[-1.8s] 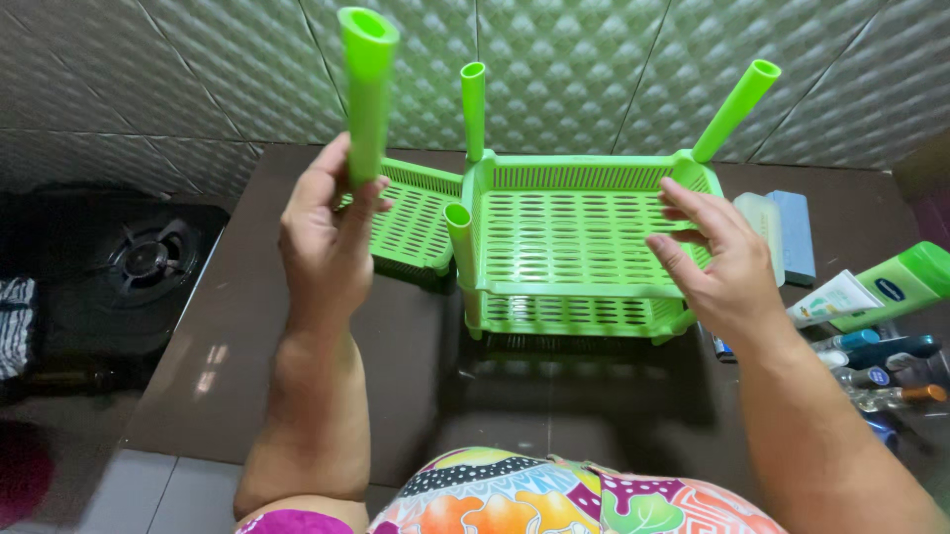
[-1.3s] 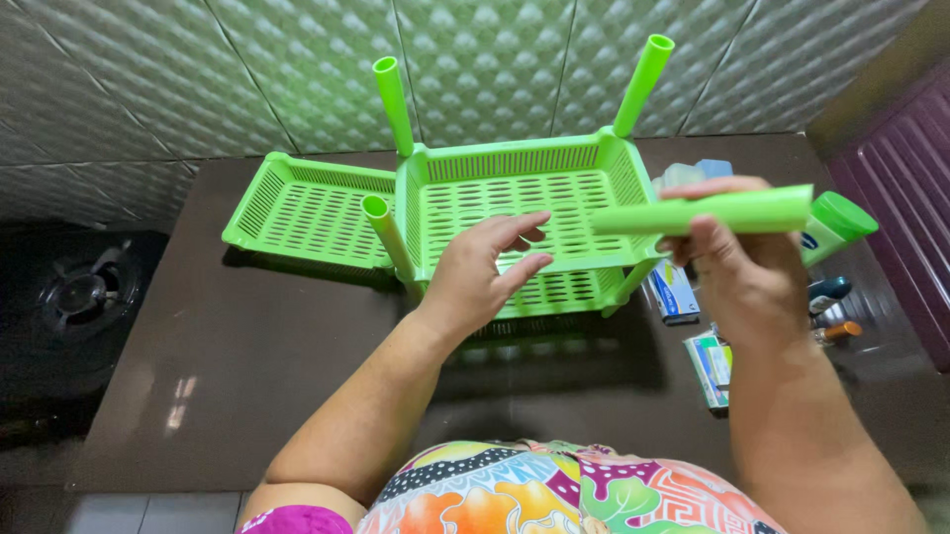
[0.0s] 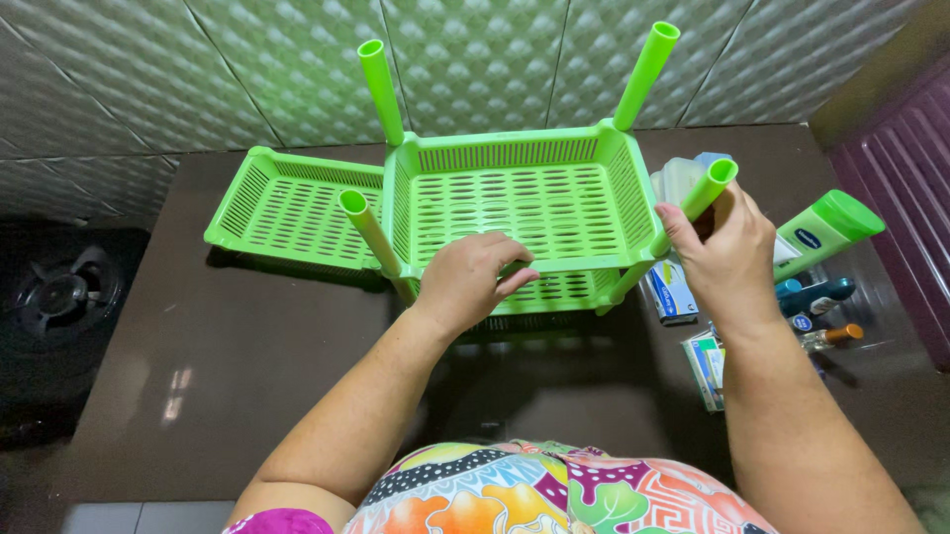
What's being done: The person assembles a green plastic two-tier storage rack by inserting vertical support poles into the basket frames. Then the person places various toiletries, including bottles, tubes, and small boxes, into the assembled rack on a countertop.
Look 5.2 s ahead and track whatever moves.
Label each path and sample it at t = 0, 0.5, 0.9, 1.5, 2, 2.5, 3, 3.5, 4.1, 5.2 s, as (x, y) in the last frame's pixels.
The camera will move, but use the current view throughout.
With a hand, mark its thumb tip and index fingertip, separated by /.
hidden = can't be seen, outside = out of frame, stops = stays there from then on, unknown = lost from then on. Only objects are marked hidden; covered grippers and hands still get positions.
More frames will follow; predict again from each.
green slotted basket tray: (304, 215) (304, 215) (304, 215) (239, 212) (58, 142) (444, 67) (592, 59) (536, 120) (548, 121) (551, 130)
left hand: (535, 272)/(523, 262) (382, 302)/(380, 299) (325, 254)/(329, 264) (291, 244)/(291, 251) (187, 192)/(175, 166) (502, 181)/(496, 146) (317, 78)/(310, 43) (352, 54)/(380, 54) (351, 55)/(395, 47) (378, 42)/(408, 33)
right hand: (660, 204)/(692, 186) (667, 269)/(682, 228) (681, 287)/(694, 239) (655, 327)/(652, 309) (597, 318)/(583, 250) (643, 157)/(695, 104) (809, 138)/(808, 100) (745, 189)/(765, 137) (750, 186)/(772, 131) (748, 193)/(763, 137)

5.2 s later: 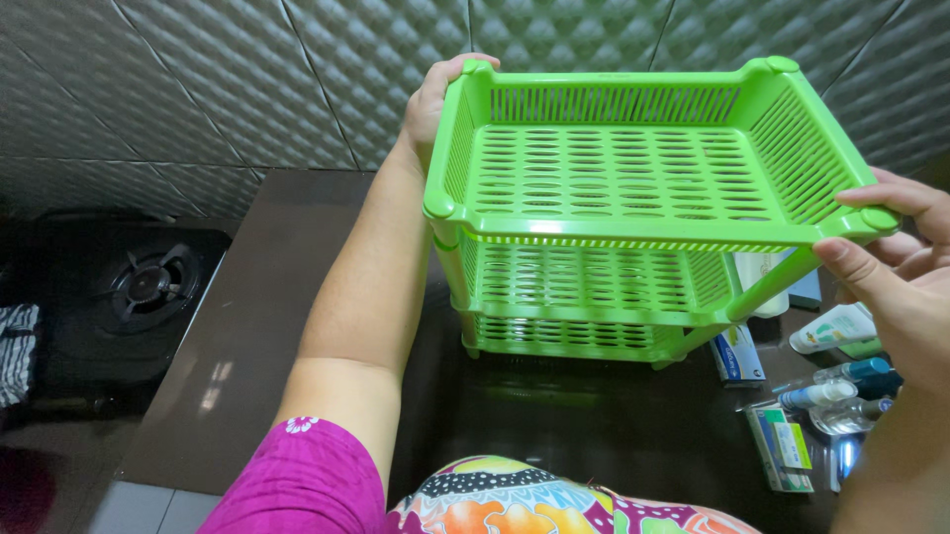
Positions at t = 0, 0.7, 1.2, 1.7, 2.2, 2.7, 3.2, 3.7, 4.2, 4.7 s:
left hand: (467, 67)/(495, 61) (420, 223)/(439, 173) (462, 228)/(438, 183) (473, 229)/(448, 183) (472, 225)/(448, 187) (446, 224)/(435, 201) (407, 75)/(430, 67) (461, 50)/(488, 75) (457, 49)/(485, 74) (517, 121)/(471, 67)
right hand: (827, 247)/(849, 192) (846, 241)/(864, 175) (836, 234)/(856, 177) (815, 251)/(844, 191) (801, 250)/(843, 203) (796, 247)/(852, 207) (855, 61)/(810, 70) (774, 64)/(738, 86) (776, 61)/(741, 73) (748, 131)/(775, 78)

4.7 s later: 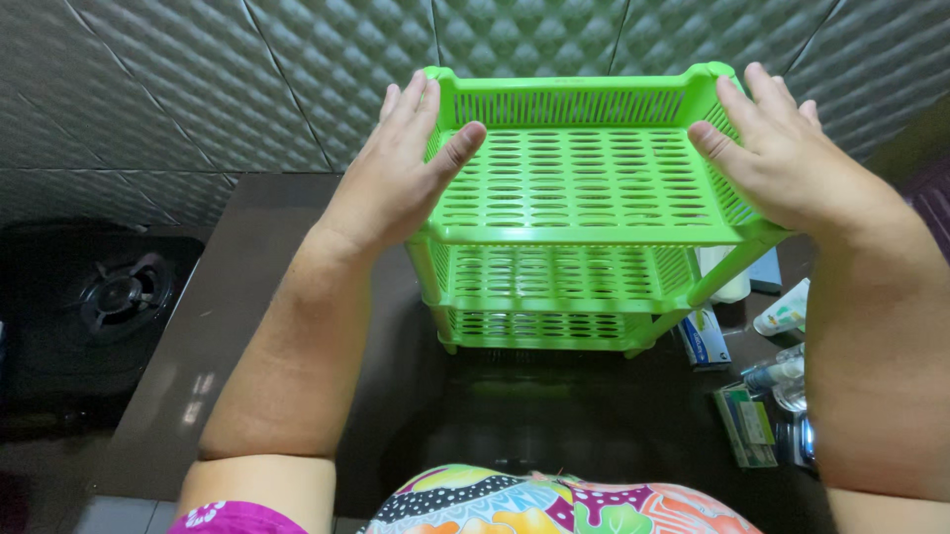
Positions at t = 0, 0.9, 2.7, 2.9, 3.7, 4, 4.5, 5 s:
green Vaseline lotion bottle: (901, 279) (901, 279) (760, 66) (736, 67) (659, 67) (658, 60) (654, 70) (654, 70)
left hand: (470, 136)/(425, 83) (402, 241)/(392, 172) (358, 199)/(320, 144) (451, 186)/(437, 148) (457, 207)/(456, 184) (458, 207)/(458, 189) (449, 209)/(443, 187) (477, 301)/(491, 276)
right hand: (699, 134)/(722, 81) (767, 211)/(708, 187) (859, 113)/(911, 58) unknown

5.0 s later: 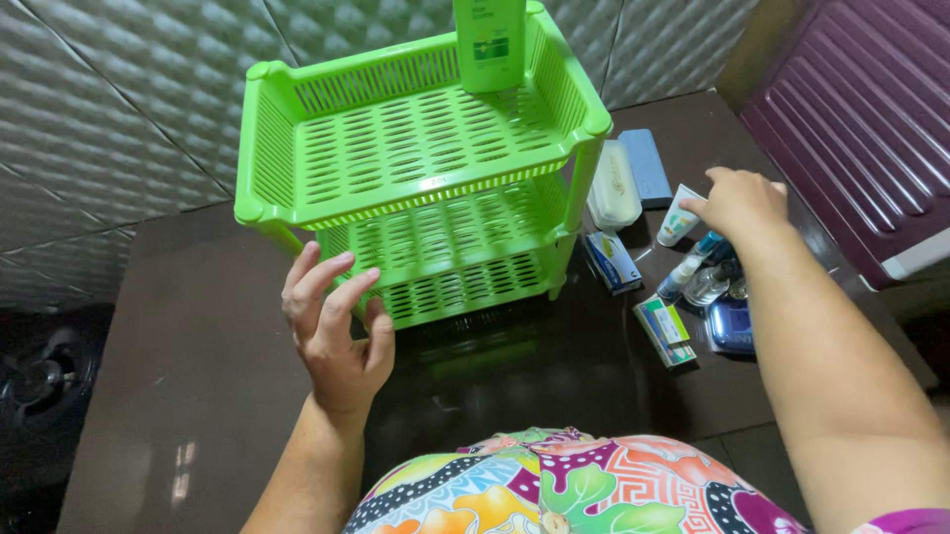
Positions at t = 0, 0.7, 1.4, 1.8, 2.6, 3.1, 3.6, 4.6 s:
white foot cream tube: (681, 215) (680, 1) (516, 50) (506, 46) (515, 47) stops
white and blue spray bottle: (681, 274) (681, 274) (681, 274) (681, 274) (681, 274) (679, 280) (689, 171) (522, 77)
left hand: (370, 303)/(371, 276) (361, 321)/(360, 297) (355, 324)/(357, 308) (356, 322)/(360, 308) (375, 313)/(379, 301) (418, 310)/(422, 293) (410, 315)/(413, 299) (396, 326)/(399, 311)
right hand: (683, 206)/(710, 177) (784, 1)/outside (522, 48)/outside (516, 74)/outside (658, 85)/(660, 51) (693, 282)/(693, 258) (710, 170)/(718, 157) (536, 50)/(545, 7)

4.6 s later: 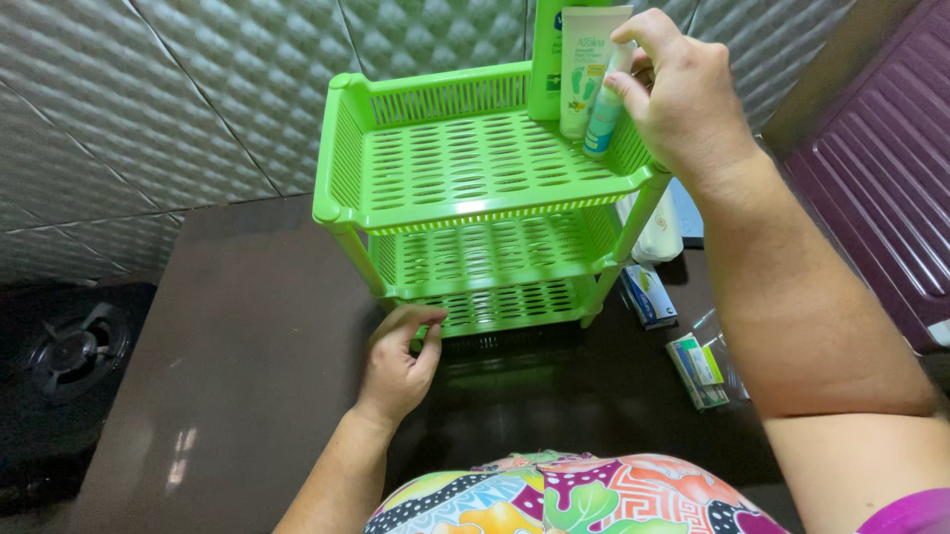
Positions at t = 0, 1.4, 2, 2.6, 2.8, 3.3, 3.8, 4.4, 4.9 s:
clear perfume bottle with blue-topped silver cap: hidden (747, 328) (758, 300) (520, 109) (517, 115) (520, 87) stops
slim glass vial with teal cap: (753, 284) (753, 284) (753, 284) (753, 284) (753, 284) (753, 284) (739, 290) (780, 251) (561, 89)
left hand: (436, 326)/(441, 311) (488, 351)/(489, 328) (489, 357)/(490, 335) (475, 359)/(477, 337) (463, 362)/(464, 339) (474, 356)/(476, 335) (503, 358)/(507, 337) (490, 366)/(494, 348) (470, 376)/(471, 356)
right hand: (607, 75)/(622, 36) (748, 329)/(762, 299) (774, 305)/(787, 289) (536, 91)/(528, 67) (523, 88)/(513, 75) (648, 56)/(654, 34) (744, 279)/(760, 249) (790, 251)/(802, 241) (584, 68)/(588, 39)

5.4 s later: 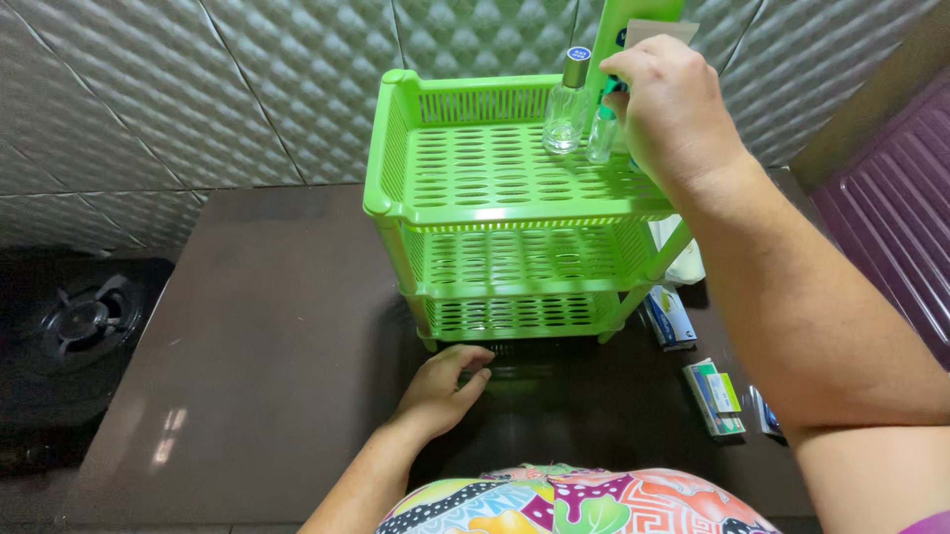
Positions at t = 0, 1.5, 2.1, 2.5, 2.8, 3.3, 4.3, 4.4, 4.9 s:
slim glass vial with teal cap: (606, 123) (607, 96) stops
dark teal Rexona roll-on deodorant: hidden (813, 294) (609, 101) (561, 103) (560, 89) (553, 115) stops
slim glass vial with orange cap: (869, 352) (869, 352) (869, 352) (869, 352) (869, 352) (835, 345) (615, 124) stops
left hand: (486, 373)/(488, 355) (522, 370)/(526, 351) (615, 151)/(604, 76) (572, 138)/(549, 80) (572, 124)/(540, 64) (556, 174)/(530, 107) (517, 216)/(524, 198) stops
right hand: (612, 99)/(608, 70) (823, 301)/(833, 284) (622, 116)/(642, 33) (920, 218)/(938, 188) (842, 339)/(880, 309) (790, 350)/(813, 346) (593, 147)/(612, 85) (592, 147)/(612, 85) (601, 144)/(614, 78)

